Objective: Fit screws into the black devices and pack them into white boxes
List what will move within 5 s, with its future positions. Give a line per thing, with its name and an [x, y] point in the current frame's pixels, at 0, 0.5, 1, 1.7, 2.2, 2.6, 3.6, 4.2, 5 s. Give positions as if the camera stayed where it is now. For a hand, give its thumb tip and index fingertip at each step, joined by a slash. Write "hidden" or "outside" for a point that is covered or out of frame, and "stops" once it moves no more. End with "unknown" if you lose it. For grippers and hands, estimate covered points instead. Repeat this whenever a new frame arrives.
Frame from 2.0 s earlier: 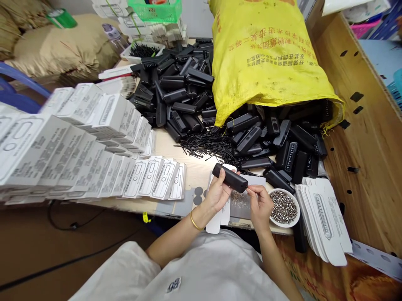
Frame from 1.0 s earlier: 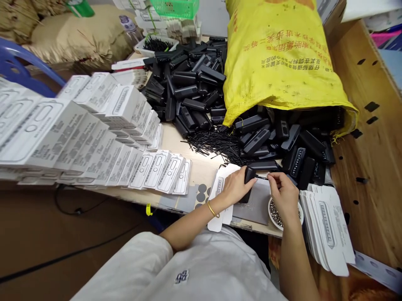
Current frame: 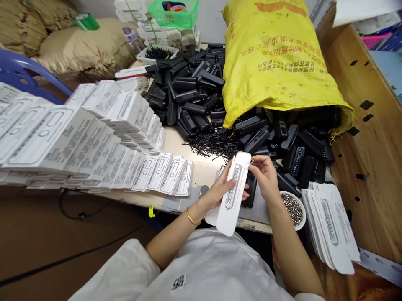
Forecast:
black plastic device: [249, 191] hidden hidden [256, 179] [229, 166] [220, 163] hidden hidden hidden
white printed box: [234, 193] [236, 201] [232, 198] [230, 174] [222, 173] [218, 169] [229, 172] [226, 172] [183, 176]
left hand: [239, 179]/[240, 167] [246, 178]/[233, 163] [240, 173]/[228, 157] [234, 183]/[229, 165] [228, 180]/[226, 161] [222, 173]/[221, 154] [240, 179]/[229, 157] [235, 177]/[224, 162] [209, 174]/[202, 157]
right hand: [248, 167]/[249, 162] [250, 167]/[252, 168] [248, 169]/[246, 167] [251, 182]/[257, 168] [245, 153]/[242, 160] [248, 156]/[246, 157] [238, 166]/[234, 162] [236, 175]/[232, 169] [242, 200]/[242, 192]

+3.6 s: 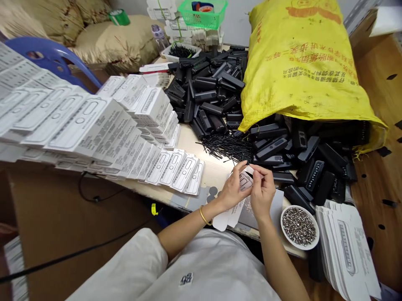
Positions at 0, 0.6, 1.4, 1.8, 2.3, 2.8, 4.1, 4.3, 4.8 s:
white printed box: [246, 179] [242, 177] [196, 175] stops
black plastic device: [281, 177] [281, 177] [281, 177] [281, 177] [274, 173] [277, 182] [256, 172] stops
left hand: [255, 186]/[245, 162] [249, 184]/[239, 167] [221, 177]/[216, 158] [238, 191]/[235, 170] [237, 188]/[237, 170] [266, 183]/[278, 171] [257, 164]/[252, 163] [259, 167]/[252, 164] [260, 168]/[253, 166]
right hand: [255, 174]/[251, 168] [251, 182]/[248, 175] [252, 208]/[253, 199] [249, 195]/[250, 187] [271, 178]/[269, 172] [277, 185]/[274, 176] [273, 190]/[268, 191] [270, 190]/[266, 192] [272, 195]/[268, 195]

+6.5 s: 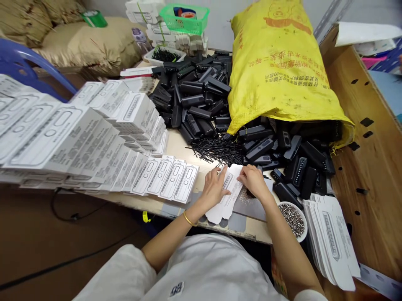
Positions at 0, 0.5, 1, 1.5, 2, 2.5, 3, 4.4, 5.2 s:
black plastic device: [253, 183] [251, 188] [251, 188] [251, 188] [255, 178] [253, 180] [220, 174] hidden hidden
white printed box: [227, 191] [233, 200] [234, 207] [231, 205] [205, 174] [227, 176] [222, 174] [233, 176] [156, 166]
left hand: [230, 190]/[228, 167] [241, 185]/[243, 171] [246, 189]/[233, 165] [234, 180]/[230, 163] [215, 171]/[211, 171] [223, 183]/[225, 169] [225, 182]/[222, 161] [238, 179]/[227, 163] [252, 157]/[256, 148]
right hand: [239, 176]/[240, 177] [250, 176]/[252, 172] [249, 175]/[247, 178] [246, 175]/[242, 176] [250, 186]/[256, 175] [258, 188]/[255, 177] [245, 163]/[245, 169] [240, 184]/[238, 172] [285, 210]/[281, 211]

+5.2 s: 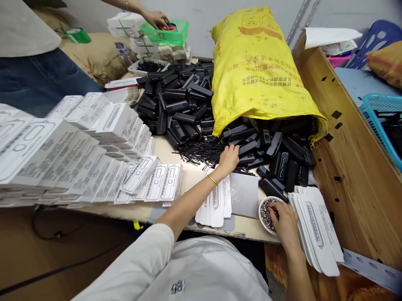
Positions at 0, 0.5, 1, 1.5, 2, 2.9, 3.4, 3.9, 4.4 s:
black plastic device: hidden [227, 175] [226, 178] [228, 180] [226, 181] [251, 176] stops
white printed box: [215, 201] [215, 201] [215, 201] [215, 201] [215, 201] [215, 195] [217, 198] [223, 201] [223, 204]
left hand: [237, 157]/[240, 149] [221, 159]/[223, 162] [217, 168]/[221, 168] [219, 169]/[223, 170] [220, 170]/[220, 170] [217, 200]/[213, 175] [224, 182]/[236, 183] [234, 183]/[229, 170] [240, 192]/[223, 166]
right hand: [271, 207]/[269, 208] [260, 196]/[260, 196] [247, 189]/[247, 189] [247, 191]/[245, 191] [244, 194]/[242, 192] [226, 180]/[224, 172] [235, 171]/[238, 174] [242, 176]/[238, 175] [240, 177]/[235, 181]

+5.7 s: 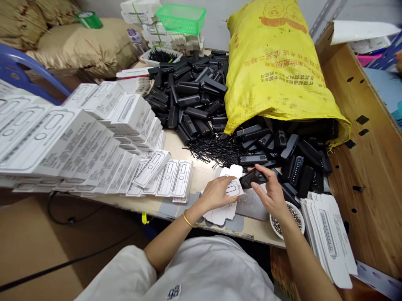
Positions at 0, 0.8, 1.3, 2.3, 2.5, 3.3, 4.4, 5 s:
white printed box: [152, 168] [152, 168] [152, 168] [152, 168] [152, 168] hidden [149, 177] [149, 174]
black plastic device: [253, 178] [236, 175] hidden hidden hidden hidden hidden hidden
white printed box: [232, 186] [237, 174] [242, 175] [236, 181] [237, 184] [147, 168] [135, 168] [136, 168]
left hand: [238, 198]/[237, 179] [243, 185]/[235, 160] [243, 186]/[241, 161] [245, 191]/[242, 163] [244, 190]/[239, 165] [168, 154]/[158, 140] [165, 169]/[165, 154] [247, 162]/[254, 154]
right hand: [257, 179]/[261, 163] [254, 172]/[250, 173] [276, 170]/[269, 171] [240, 187]/[236, 176] [235, 191]/[234, 177] [254, 189]/[255, 181] [267, 192]/[264, 187] [281, 211]/[279, 214]

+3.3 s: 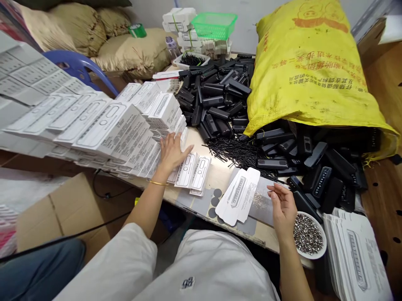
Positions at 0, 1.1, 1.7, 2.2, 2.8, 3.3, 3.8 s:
white printed box: [172, 159] [162, 157] stops
black plastic device: [273, 163] [273, 163] [277, 163] [265, 169] [259, 186] stops
left hand: [191, 148]/[183, 135] [186, 162]/[187, 149] [265, 166]/[273, 159] [266, 173]/[267, 165] [259, 177]/[256, 176] stops
right hand: [272, 194]/[273, 186] [285, 198]/[283, 193] [299, 223]/[296, 226] [304, 225]/[302, 228] [294, 216]/[292, 214] [279, 206]/[276, 206] [278, 206]/[274, 204]

